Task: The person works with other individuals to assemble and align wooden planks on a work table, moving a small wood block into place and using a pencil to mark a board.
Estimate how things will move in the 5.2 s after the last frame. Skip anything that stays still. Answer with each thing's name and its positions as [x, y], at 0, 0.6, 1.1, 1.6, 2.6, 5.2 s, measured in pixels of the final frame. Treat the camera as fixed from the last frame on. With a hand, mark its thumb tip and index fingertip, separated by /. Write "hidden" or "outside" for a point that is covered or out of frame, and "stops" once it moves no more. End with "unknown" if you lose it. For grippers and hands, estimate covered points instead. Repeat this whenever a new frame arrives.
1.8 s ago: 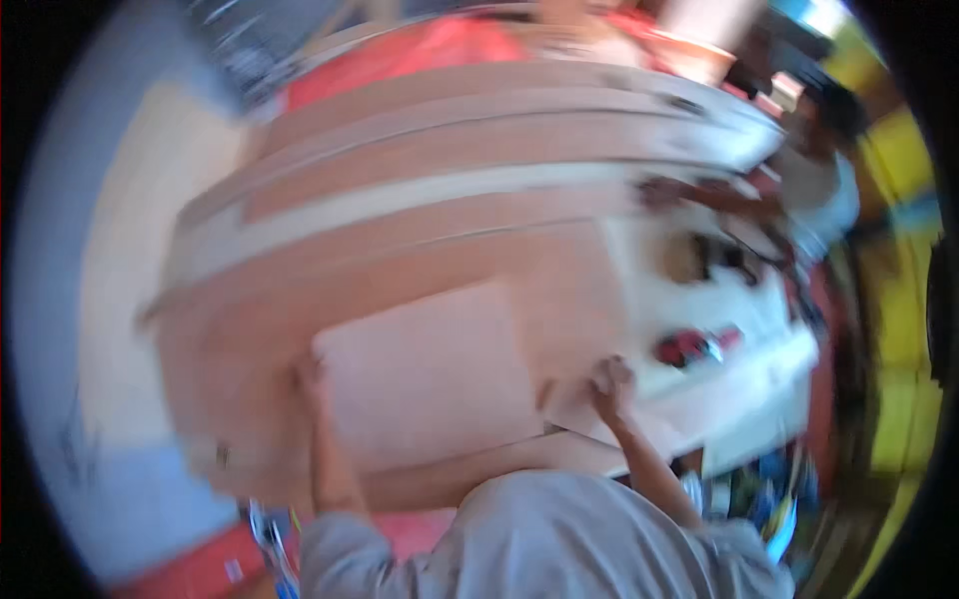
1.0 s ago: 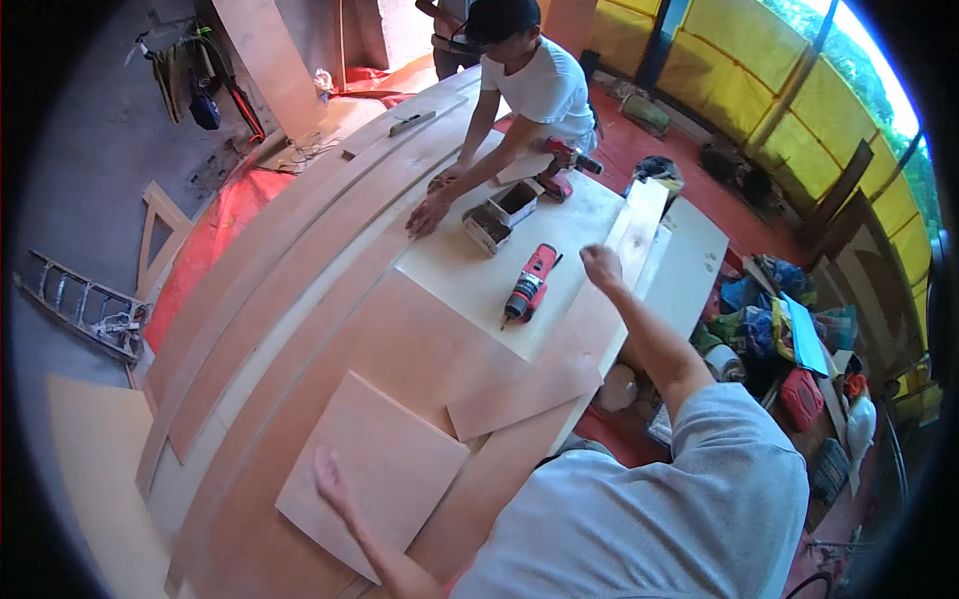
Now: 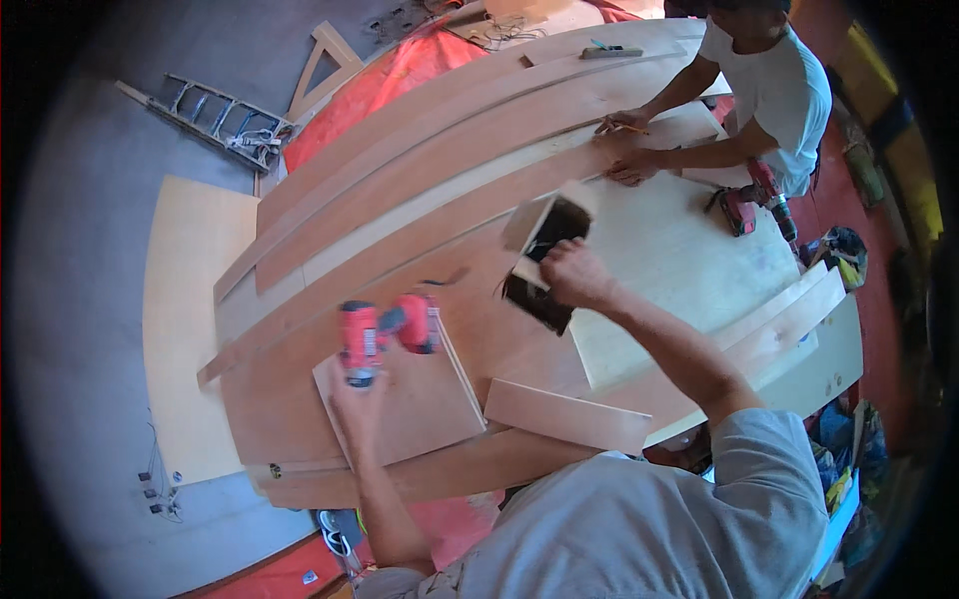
red cordless drill with red-ringed chuck: [382, 335] [305, 330] [391, 279] [351, 288] stops
small open cardboard box: [545, 262] [497, 318] stops
short thin plywood strip: [566, 416] [566, 416] [590, 412] [490, 417] [537, 360] [537, 360]
stack of square plywood panels: [405, 392] [405, 392] [405, 392] [404, 384] [364, 361] [538, 326]
large plywood sheet: [397, 367] [397, 367] [397, 367] [397, 367] [397, 367] [496, 324]
left hand: [381, 369]/[354, 354] [325, 334]/[311, 313] [408, 266]/[406, 232] [318, 366]/[305, 360] [316, 419]/[318, 419] unknown
right hand: [555, 279]/[556, 273] [534, 358]/[537, 342] [567, 440]/[572, 390] [428, 439]/[407, 406] [399, 397]/[420, 384] [611, 350]/[647, 349]

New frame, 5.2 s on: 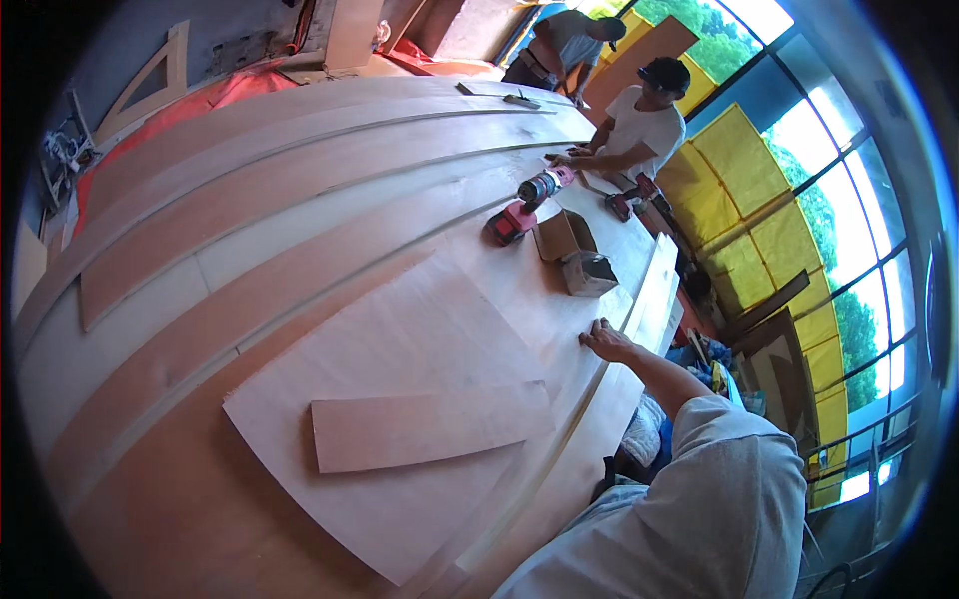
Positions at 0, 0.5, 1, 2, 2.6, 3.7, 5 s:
red cordless drill with red-ringed chuck: [527, 204] [527, 204] [527, 204] [575, 230] [594, 270] stops
small open cardboard box: [577, 255] [577, 255] [577, 255] [577, 255] [614, 211] [603, 241] [608, 241]
large plywood sheet: [427, 367] [416, 365] [426, 350] [462, 321] stops
right hand: [579, 332]/[594, 325] [577, 330]/[595, 322] [577, 325]/[592, 320] [548, 245]/[551, 237] [586, 252]/[592, 256] [591, 260]/[586, 253] [607, 200]/[617, 203]

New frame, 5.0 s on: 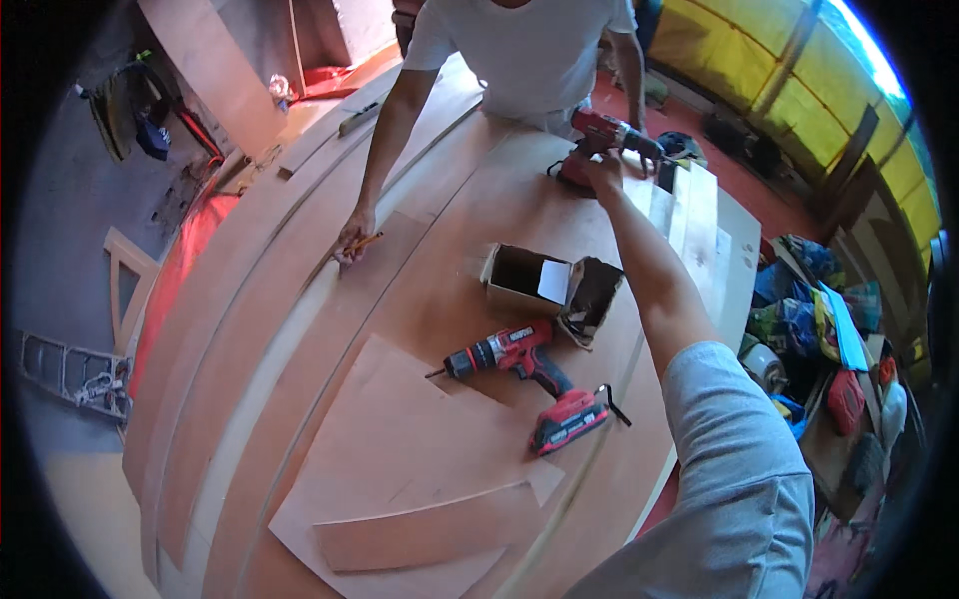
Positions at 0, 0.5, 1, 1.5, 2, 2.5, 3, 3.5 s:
red cordless drill with grey chuck: [599, 150] [636, 208] [479, 436] [512, 404] stops
large plywood sheet: [435, 412] [435, 412] [435, 412] [435, 412] [435, 412] [435, 424] [441, 411] [419, 425]
right hand: [573, 150]/[593, 142] [626, 229]/[619, 204] [500, 465]/[498, 432] [670, 267]/[676, 246] [661, 356]/[656, 347] [634, 353]/[629, 332] [628, 338]/[630, 314] [611, 353]/[623, 331]

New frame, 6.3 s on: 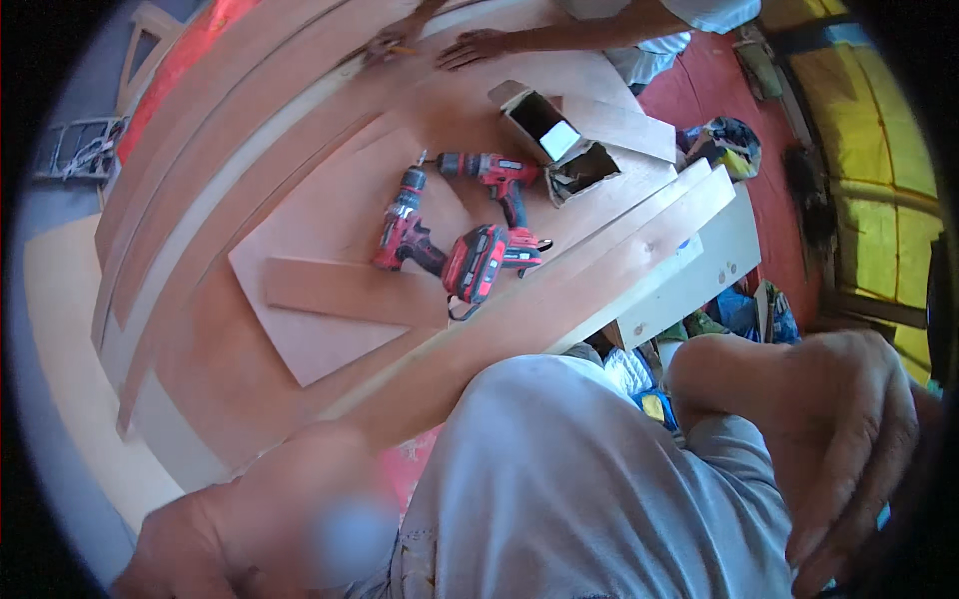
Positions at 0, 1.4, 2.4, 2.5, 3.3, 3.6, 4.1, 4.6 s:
thick rectangular wood block: [617, 129] [669, 149] [404, 138] [402, 136] [353, 67] [372, 73] [397, 74] [413, 68]
right hand: [807, 522]/[850, 514] [684, 189]/[688, 135] [463, 158]/[419, 108] [459, 152]/[417, 104] [396, 72]/[362, 39] [395, 79]/[358, 60] [437, 61]/[422, 32] [454, 45]/[448, 26]

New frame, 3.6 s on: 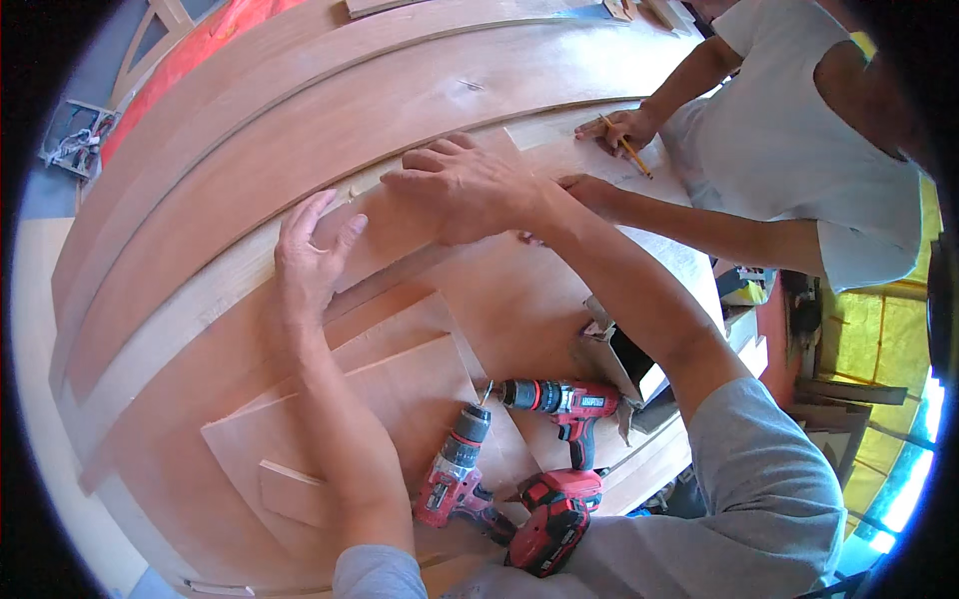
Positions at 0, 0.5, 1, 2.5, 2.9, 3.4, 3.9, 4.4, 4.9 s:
thick rectangular wood block: [412, 213] [448, 216] [475, 207] [485, 213] [461, 223] [476, 192] [485, 192] [497, 196] [507, 197]
left hand: [355, 213]/[327, 187] [398, 248]/[369, 200] [416, 243]/[385, 195] [402, 242]/[370, 196] [411, 239]/[376, 194] [307, 216]/[336, 184] [401, 255]/[364, 182] [402, 263]/[370, 185] [397, 268]/[370, 191]
right hand: [442, 221]/[389, 177] [502, 198]/[488, 142] [527, 172]/[521, 137] [516, 187]/[490, 153] [539, 195]/[504, 179] [541, 155]/[510, 137] [576, 174]/[546, 136] [554, 196]/[522, 173] [561, 200]/[540, 132]

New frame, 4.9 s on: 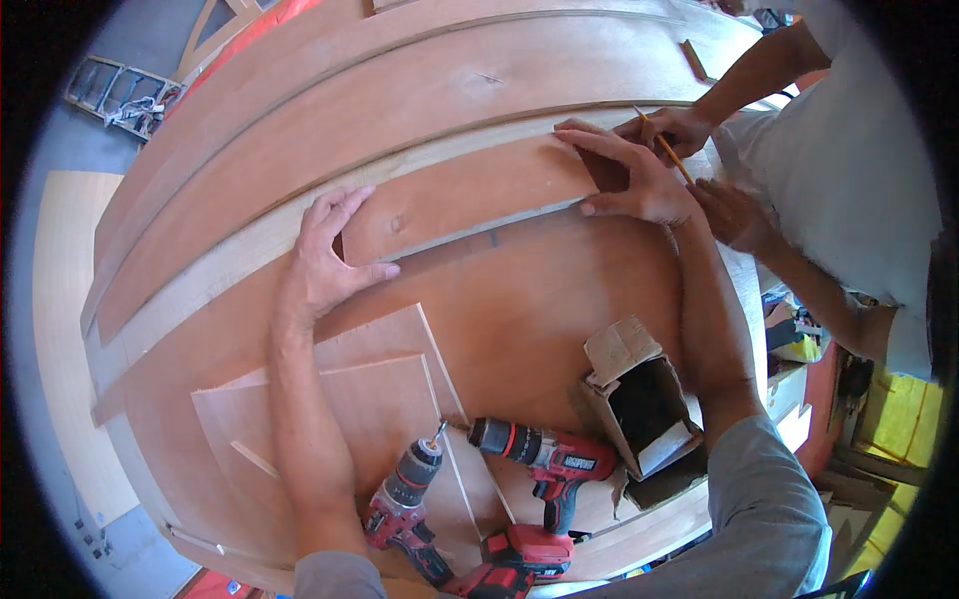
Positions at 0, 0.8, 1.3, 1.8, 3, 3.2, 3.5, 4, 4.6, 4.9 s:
thick rectangular wood block: [465, 195] [463, 214] outside stops
left hand: [388, 272]/[366, 186] [390, 270]/[371, 186] [353, 205]/[361, 184] [358, 209]/[358, 194] [450, 204]/[443, 176] [450, 205]/[443, 179] [450, 202]/[443, 177] [453, 198]/[445, 177] [435, 184]/[436, 176] [427, 147]/[434, 130]
right hand: [585, 213]/[566, 130] [580, 200]/[570, 146] [588, 147]/[574, 118] [559, 176]/[552, 135] [498, 213]/[503, 158] [498, 212]/[501, 160] [504, 198]/[506, 164] [589, 47]/outside [631, 266]/[634, 253] [635, 255]/[642, 244]

